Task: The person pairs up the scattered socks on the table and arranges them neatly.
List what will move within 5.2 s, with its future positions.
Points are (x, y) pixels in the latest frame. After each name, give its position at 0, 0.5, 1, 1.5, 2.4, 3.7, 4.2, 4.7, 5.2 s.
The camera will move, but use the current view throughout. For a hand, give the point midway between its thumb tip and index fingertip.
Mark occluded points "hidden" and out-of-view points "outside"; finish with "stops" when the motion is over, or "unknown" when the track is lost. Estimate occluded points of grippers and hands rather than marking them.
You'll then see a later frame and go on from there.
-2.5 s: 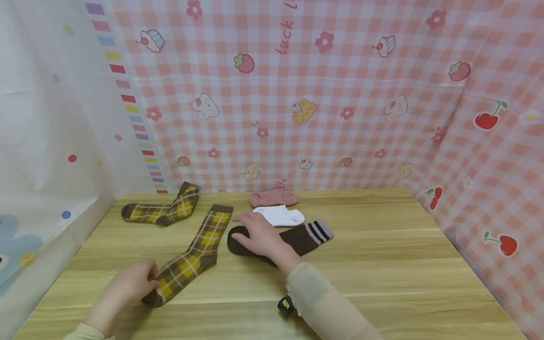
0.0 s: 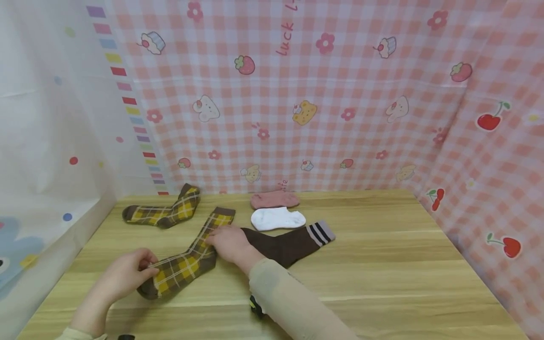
yellow and brown plaid sock: (193, 256) (190, 253) (177, 236) (174, 219) (173, 249) (183, 269) (183, 269) (183, 269) (189, 257)
left hand: (162, 262) (153, 251) (131, 226) (126, 210) (143, 226) (146, 243) (145, 243) (144, 243) (146, 237)
right hand: (212, 240) (209, 237) (203, 220) (206, 204) (201, 244) (226, 237) (237, 241) (239, 242) (245, 230)

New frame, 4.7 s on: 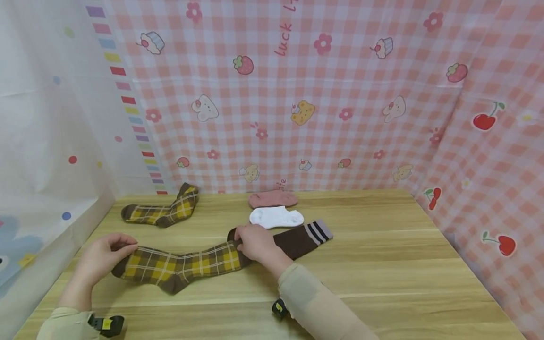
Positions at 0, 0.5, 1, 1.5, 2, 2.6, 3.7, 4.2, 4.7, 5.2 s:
yellow and brown plaid sock: (182, 267) (188, 256) (207, 234) (235, 231) (255, 234) (276, 267) (281, 286) stops
left hand: (143, 242) (145, 235) (159, 220) (181, 217) (202, 218) (230, 240) (240, 259) (238, 258) (236, 257) (228, 249)
right hand: (237, 241) (244, 229) (263, 209) (294, 200) (315, 206) (327, 231) (327, 248) (329, 251) stops

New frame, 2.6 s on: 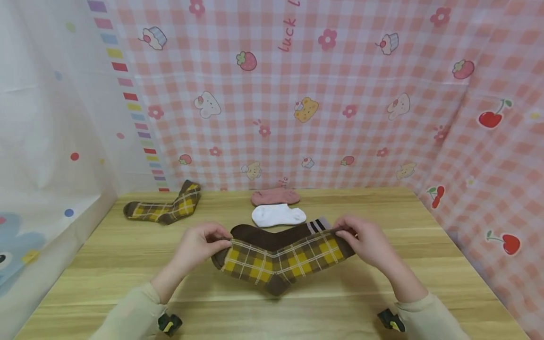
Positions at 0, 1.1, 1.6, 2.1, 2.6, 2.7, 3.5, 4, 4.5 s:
yellow and brown plaid sock: (279, 265) (284, 285) stops
left hand: (232, 238) (243, 256) (241, 256) (238, 255) (231, 247) (227, 242) (201, 220) (195, 214) (191, 207)
right hand: (330, 229) (330, 246) (331, 250) (332, 251) (332, 250) (332, 248) (320, 229) (312, 231) (302, 229)

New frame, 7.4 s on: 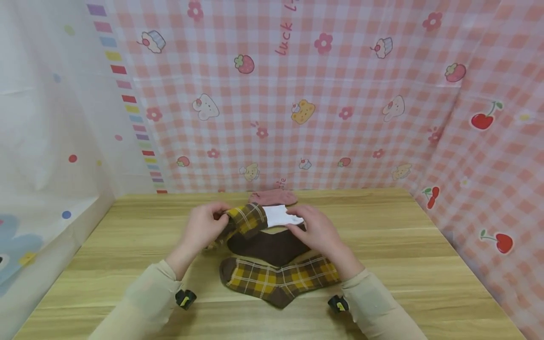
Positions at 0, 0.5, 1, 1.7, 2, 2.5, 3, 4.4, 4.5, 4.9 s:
yellow and brown plaid sock: (230, 224) (244, 255) (251, 261) (251, 261) (251, 261) (251, 261) (252, 261) (244, 255) (244, 253) (250, 235)
left hand: (231, 210) (239, 229) (224, 221) (214, 219) (217, 222) (218, 226) (218, 227) (201, 220) (201, 219) (197, 210)
right hand: (285, 217) (287, 219) (284, 229) (277, 239) (275, 244) (273, 246) (272, 247) (279, 232) (282, 229) (297, 217)

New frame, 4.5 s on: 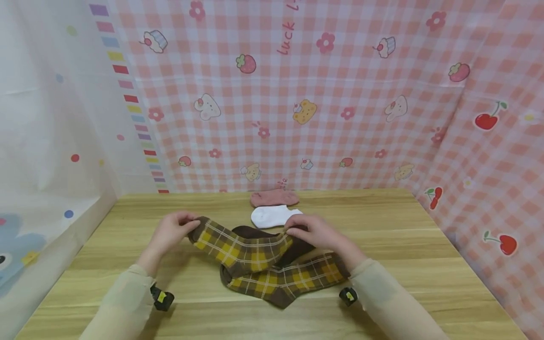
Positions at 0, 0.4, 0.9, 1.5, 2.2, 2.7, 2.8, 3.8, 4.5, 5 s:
yellow and brown plaid sock: (246, 253) (251, 235) (263, 230) (279, 250) (285, 272) (284, 277) stops
left hand: (202, 219) (198, 210) (204, 210) (227, 227) (238, 247) (236, 250) (236, 251) (232, 257) stops
right hand: (284, 229) (299, 217) (317, 212) (328, 219) (332, 236) (328, 241) (328, 242) (324, 243) (323, 245) (325, 249)

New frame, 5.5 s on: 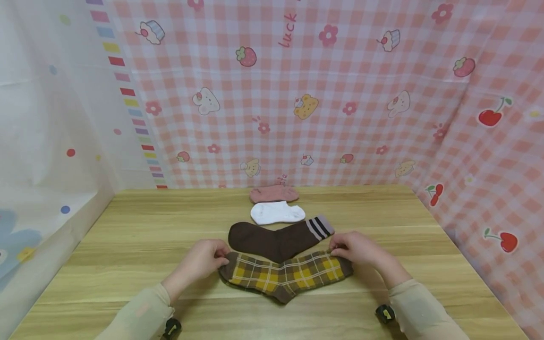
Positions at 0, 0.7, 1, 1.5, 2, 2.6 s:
left hand: (229, 255) (227, 250) (241, 256) (262, 290) (260, 298) unknown
right hand: (327, 248) (331, 247) (329, 247) (316, 270) (317, 277) unknown

